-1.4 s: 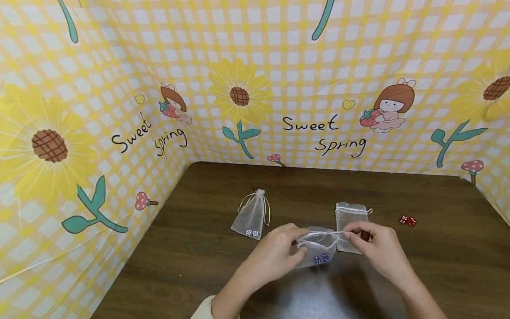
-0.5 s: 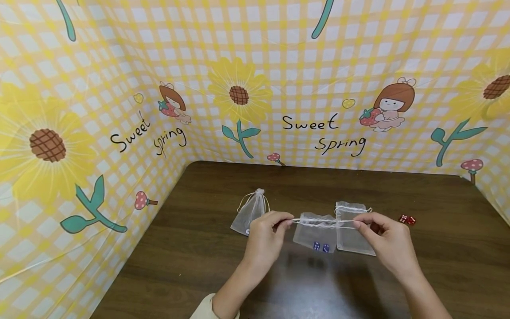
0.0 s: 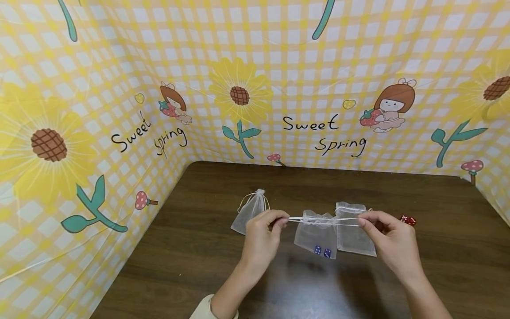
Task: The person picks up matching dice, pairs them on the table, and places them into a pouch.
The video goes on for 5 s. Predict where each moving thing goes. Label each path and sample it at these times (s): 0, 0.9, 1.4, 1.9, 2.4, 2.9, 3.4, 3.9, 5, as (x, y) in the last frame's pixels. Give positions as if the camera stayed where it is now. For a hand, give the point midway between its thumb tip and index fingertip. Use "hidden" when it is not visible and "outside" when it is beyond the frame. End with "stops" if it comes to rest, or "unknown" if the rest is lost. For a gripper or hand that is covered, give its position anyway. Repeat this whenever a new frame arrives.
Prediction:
sheer white pouch with blue dice: (316, 236) (313, 232) (314, 231) (317, 228) (317, 225) (308, 231) (302, 234) (301, 224) (302, 222)
left hand: (279, 217) (273, 216) (266, 212) (260, 210) (259, 211) (252, 213) (250, 214) (253, 198) (270, 208)
right hand: (349, 219) (356, 217) (364, 215) (365, 212) (366, 211) (357, 219) (343, 221) (331, 210) (313, 222)

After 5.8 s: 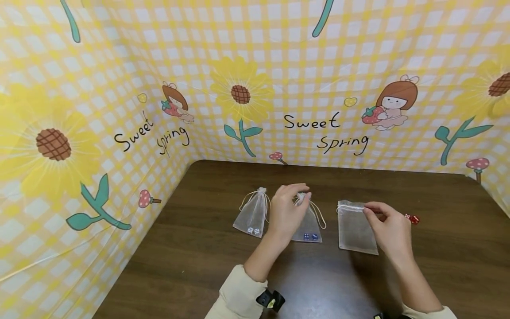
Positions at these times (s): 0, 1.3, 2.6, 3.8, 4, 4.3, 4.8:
red die: (415, 220) hidden (414, 219) (425, 221) (414, 226) (393, 237) (371, 267)
left hand: (301, 191) (359, 222) unknown
right hand: (354, 206) (395, 213) (403, 216) (412, 220) (401, 225) (380, 236) (358, 266)

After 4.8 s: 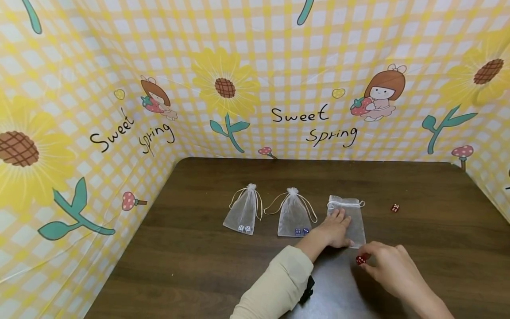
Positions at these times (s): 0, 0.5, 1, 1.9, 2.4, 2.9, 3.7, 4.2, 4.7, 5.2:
red die: (361, 260) (356, 273) stops
red die: (395, 208) (395, 208) (395, 208) (394, 209) (393, 209) (399, 207) (384, 231) (370, 261) (364, 274) (364, 274)
right hand: (348, 261) (345, 274) (363, 226) (384, 207) (384, 208) (387, 207) (372, 230) (358, 259) (354, 271) (352, 272)

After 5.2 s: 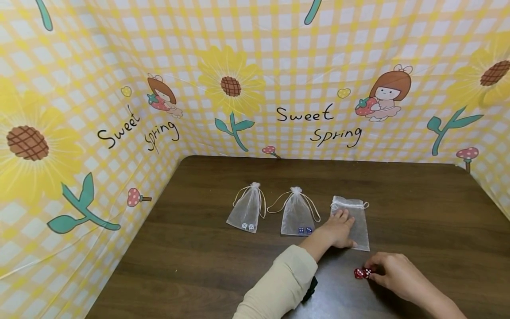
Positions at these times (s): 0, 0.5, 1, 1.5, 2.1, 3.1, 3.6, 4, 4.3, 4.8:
sheer white drawstring pouch: (354, 222) (354, 222) (352, 222) (344, 211) (326, 205) (308, 242) (313, 242) (325, 233) (322, 242) (321, 250)
left hand: (345, 229) (345, 229) (343, 228) (330, 221) (310, 209) (293, 249) (298, 253) (281, 227) (283, 217) (298, 231)
right hand: (356, 271) (366, 246) (366, 236) (366, 235) (359, 237) (312, 235) (318, 231) (334, 219) (327, 230) (320, 241)

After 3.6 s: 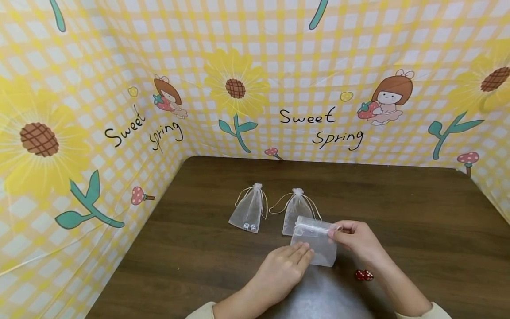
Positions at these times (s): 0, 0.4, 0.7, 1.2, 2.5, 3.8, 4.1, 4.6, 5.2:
sheer white drawstring pouch: (315, 242) (327, 233) (324, 241) (323, 249) (305, 240) (316, 254) (320, 256) (324, 257) (318, 239)
red die: (369, 276) (369, 276) (369, 276) hidden (369, 275) (375, 217) (354, 217) (334, 236) (312, 252)
left hand: (300, 253) (283, 227) (286, 217) (301, 230) (297, 224) (309, 239) (314, 242) (320, 238) (312, 226)
right hand: (319, 232) (336, 220) (330, 229) (323, 240) (357, 270) (362, 217) (340, 218) (321, 236) (346, 240)

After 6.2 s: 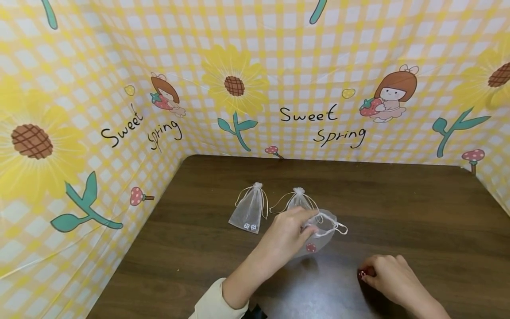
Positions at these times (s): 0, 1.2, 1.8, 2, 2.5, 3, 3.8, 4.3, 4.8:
sheer white drawstring pouch: (318, 234) (324, 243) (325, 244) (325, 245) (324, 246) (326, 242) (326, 243) (328, 244) (331, 238)
red die: (362, 274) (371, 218) (352, 216) (341, 223) (333, 238) (324, 255) (322, 255) (328, 256) (337, 250)
red die: (311, 248) (318, 258) (319, 260) (320, 259) (319, 260) (318, 259) (316, 259) (322, 258) (330, 252)
left hand: (310, 220) (317, 228) (319, 229) (320, 228) (319, 228) (318, 226) (316, 226) (319, 233) (312, 222)
right hand: (350, 275) (358, 220) (338, 216) (329, 222) (323, 225) (348, 212) (336, 236) (343, 230) (353, 221)

